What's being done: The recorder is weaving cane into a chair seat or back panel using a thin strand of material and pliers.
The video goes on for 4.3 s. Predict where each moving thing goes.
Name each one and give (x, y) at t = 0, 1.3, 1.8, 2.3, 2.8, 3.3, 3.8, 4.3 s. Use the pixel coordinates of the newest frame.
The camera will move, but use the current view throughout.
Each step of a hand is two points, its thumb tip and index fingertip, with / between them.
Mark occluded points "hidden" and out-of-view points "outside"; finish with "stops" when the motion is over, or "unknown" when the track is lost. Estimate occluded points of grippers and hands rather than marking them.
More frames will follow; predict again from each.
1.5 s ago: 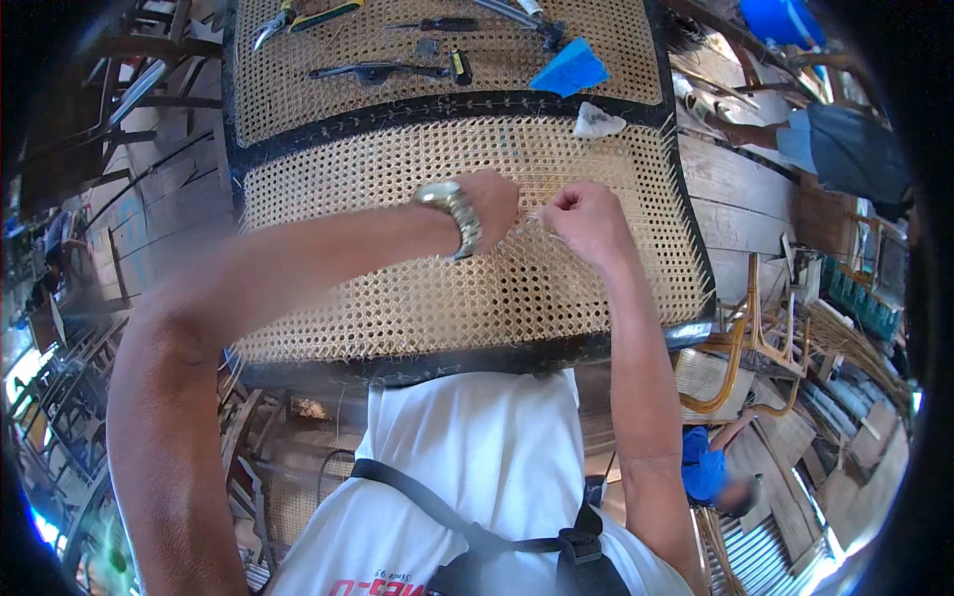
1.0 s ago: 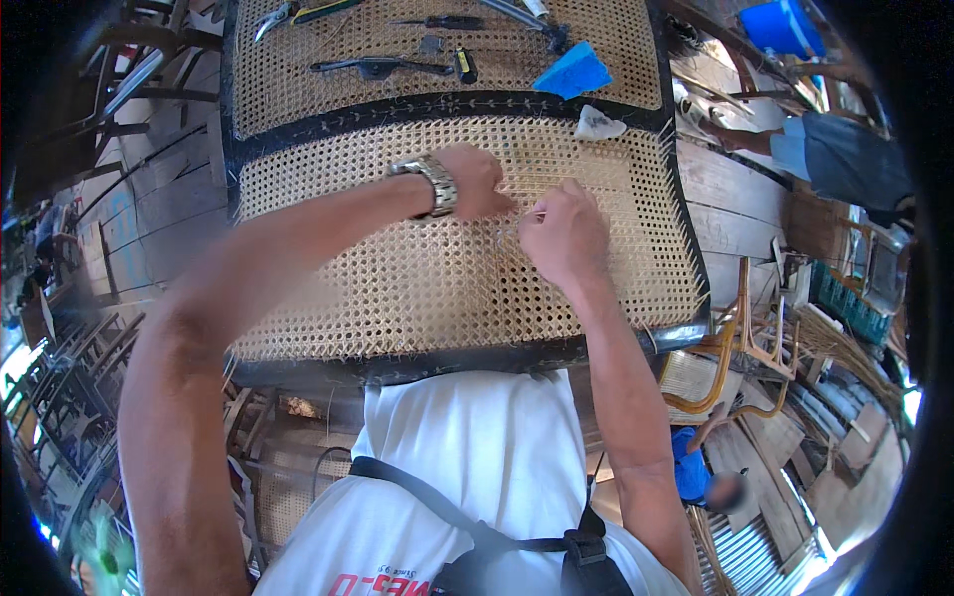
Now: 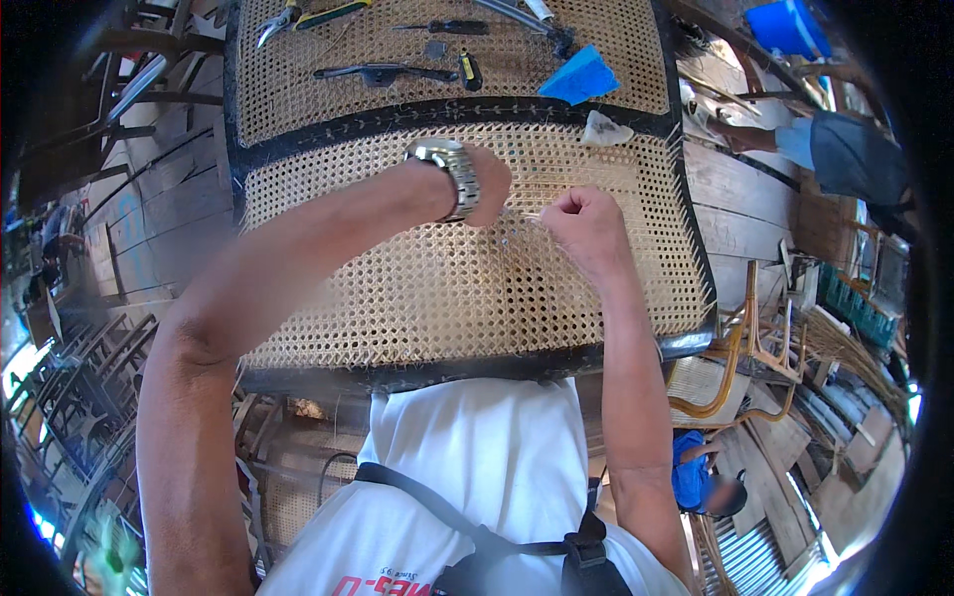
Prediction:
thin cane strand: (526, 213) (562, 241) (547, 260) (491, 133) (535, 197) (531, 210) (530, 206) (512, 203)
small metal tweezer-like pliers: hidden (504, 193) (395, 103) (395, 58) (481, 175) (492, 203) (479, 200) (465, 198)
left hand: (487, 204)/(469, 198) (497, 208)/(475, 187) (406, 115)/(375, 108) (432, 101)/(377, 79) (479, 176)/(451, 181) (459, 196)/(457, 190) (488, 208)/(476, 207) (505, 147)/(483, 204)
right hand: (550, 215)/(557, 220) (544, 256)/(571, 237) (555, 256)/(560, 249) (502, 148)/(490, 142) (550, 203)/(551, 204) (548, 208)/(549, 210) (556, 206)/(552, 207) (518, 207)/(533, 200)

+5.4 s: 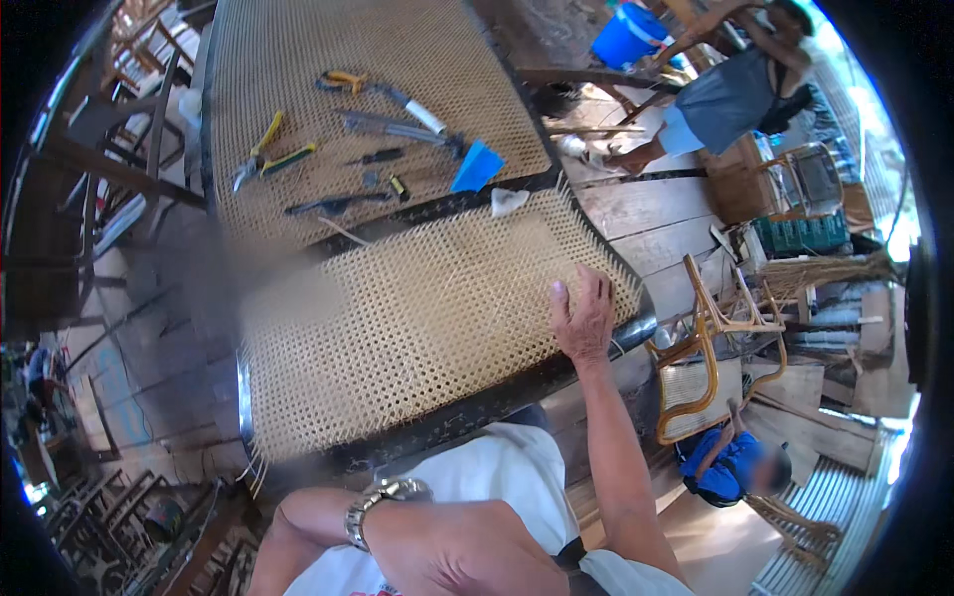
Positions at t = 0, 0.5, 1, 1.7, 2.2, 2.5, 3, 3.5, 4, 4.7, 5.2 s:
thin cane strand: (346, 232) (346, 232) (346, 232) (697, 431) (654, 392) (726, 463) (686, 427) (656, 395) (633, 369) (601, 301) (612, 338)
small metal tweezer-like pliers: hidden hidden hidden (684, 595) outside outside outside outside outside (570, 566) outside
left hand: outside outside outside outside outside outside outside outside outside outside/(614, 551) outside
right hand: (560, 285)/(580, 266) (556, 276)/(568, 268) (561, 281)/(566, 278) (623, 344)/(606, 348) (656, 413)/(658, 422) (615, 366)/(628, 352) (612, 353)/(603, 347) (614, 359)/(604, 355) (605, 340)/(595, 332) (697, 398)/(698, 401) (649, 314)/(666, 303)

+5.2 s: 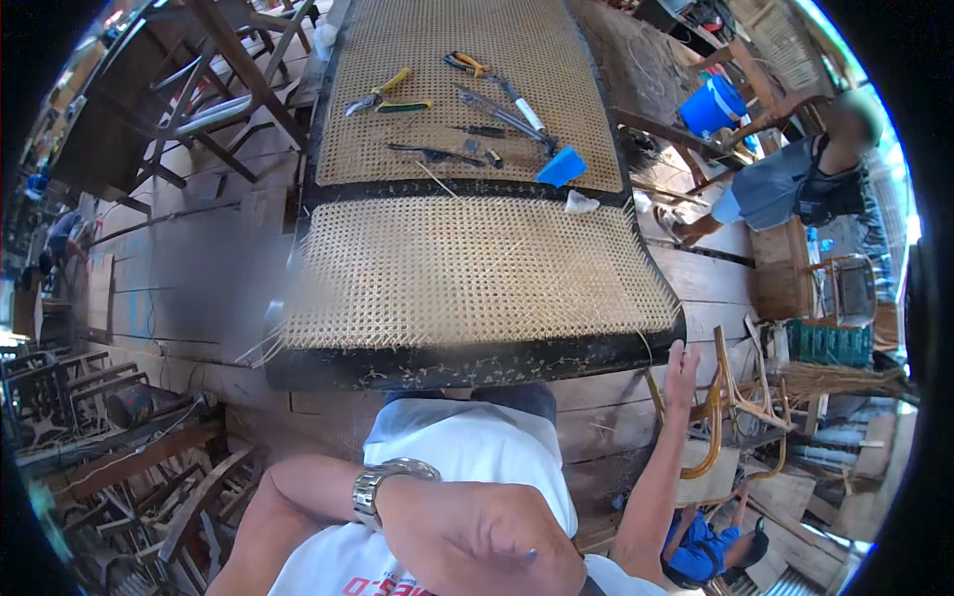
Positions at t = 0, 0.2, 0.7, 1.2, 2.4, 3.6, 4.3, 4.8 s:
thin cane strand: (645, 344) (645, 344) (646, 340) (510, 260) (526, 244) (508, 248) (453, 188) (520, 231)
small metal tweezer-like pliers: (528, 557) (503, 452) (467, 303) (453, 244) hidden (494, 250) (382, 88) (478, 226)
left hand: outside outside (453, 311)/(438, 313) (449, 248)/(439, 256) (499, 234)/(491, 235) (499, 248)/(482, 255) (389, 84)/(359, 92) (476, 222)/(463, 228)
right hand: (682, 344)/(697, 344) (678, 349)/(698, 354) (648, 287)/(661, 278) (509, 217)/(508, 223) (537, 239)/(541, 247) (510, 241)/(523, 250) (486, 216)/(490, 212) (532, 210)/(533, 219)

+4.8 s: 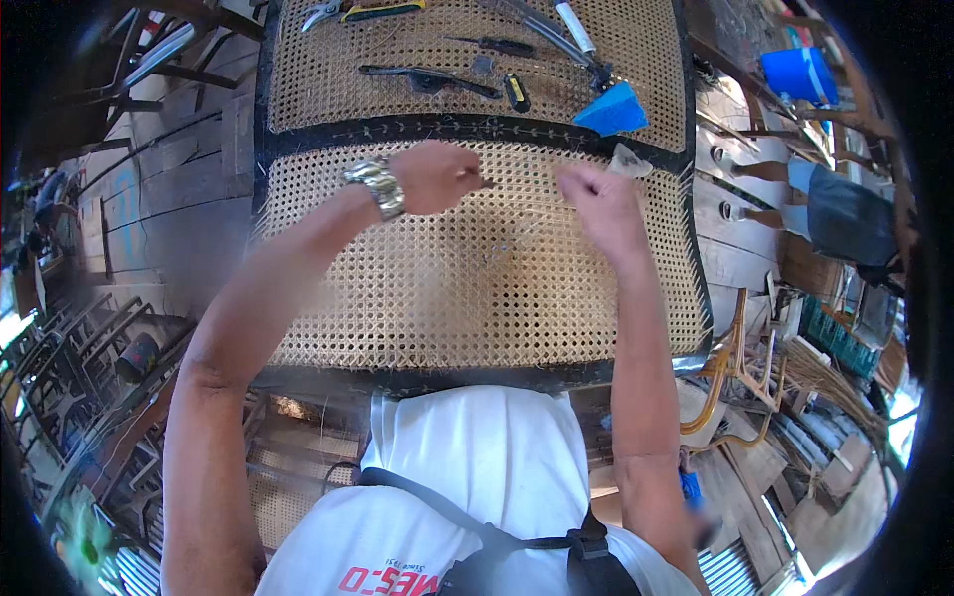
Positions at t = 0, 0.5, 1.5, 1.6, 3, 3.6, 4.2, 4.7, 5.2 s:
thin cane strand: (540, 201) (536, 211) (519, 205) (516, 203) (523, 205) (510, 193) (502, 121) (508, 192) (490, 183)
left hand: (481, 180)/(464, 181) (492, 200)/(481, 192) (520, 208)/(487, 209) (512, 208)/(481, 203) (479, 193)/(475, 188) (519, 188)/(476, 205) (459, 86)/(428, 89) (466, 178)/(464, 175) (484, 173)/(465, 190)
right hand: (560, 174)/(561, 181) (563, 211)/(561, 217) (530, 213)/(536, 212) (528, 208)/(532, 207) (547, 199)/(546, 207) (521, 199)/(525, 201) (517, 134)/(508, 130) (526, 187)/(533, 194) (497, 180)/(513, 191)

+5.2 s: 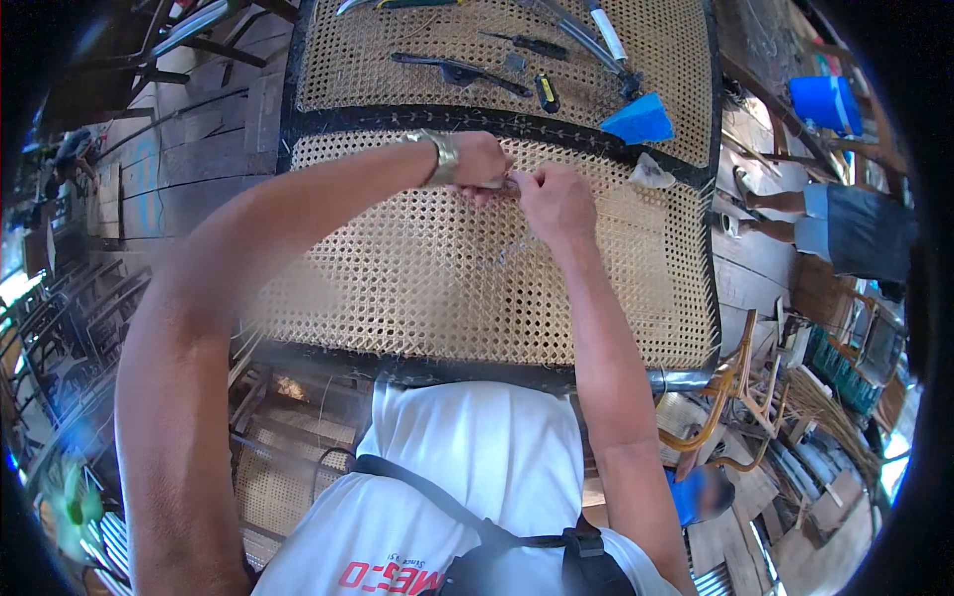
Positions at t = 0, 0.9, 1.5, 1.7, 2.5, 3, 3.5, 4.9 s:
thin cane strand: (513, 180) (522, 129) (527, 182) (526, 184) (499, 104) (513, 170) stops
small metal tweezer-like pliers: (493, 186) (490, 104) hidden hidden hidden hidden (477, 173) hidden
left hand: (507, 170)/(487, 186) (486, 99)/(465, 98) (489, 166)/(487, 158) (492, 176)/(480, 173) (496, 84)/(450, 70) (483, 153)/(478, 150) (505, 158)/(482, 173) (481, 158)/(479, 152)
right hand: (520, 178)/(535, 191) (540, 144)/(538, 149) (553, 181)/(554, 189) (544, 181)/(546, 189) (519, 110)/(500, 117) (531, 166)/(542, 177) (519, 172)/(528, 179) (528, 166)/(535, 171)

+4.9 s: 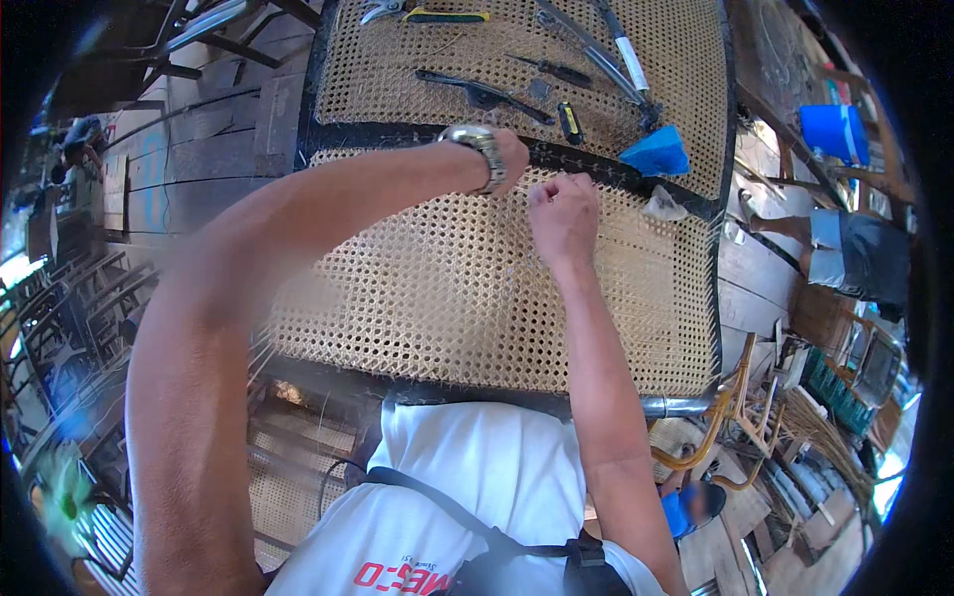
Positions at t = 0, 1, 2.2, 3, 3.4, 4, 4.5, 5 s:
thin cane strand: (526, 191) (477, 135) (490, 141) (506, 167) (514, 171) (503, 171) (472, 143) (517, 130)
left hand: (494, 179)/(491, 173) (440, 39)/(426, 68) (492, 129)/(470, 130) (474, 158)/(469, 155) (483, 162)/(474, 159) (490, 174)/(474, 169) (390, 59)/(373, 59) (467, 142)/(449, 143)
right hand: (541, 190)/(547, 195) (570, 197)/(573, 191) (495, 165)/(498, 155) (527, 173)/(532, 176) (528, 173)/(534, 176) (512, 171)/(520, 178) (510, 183)/(518, 175) (515, 139)/(515, 146)

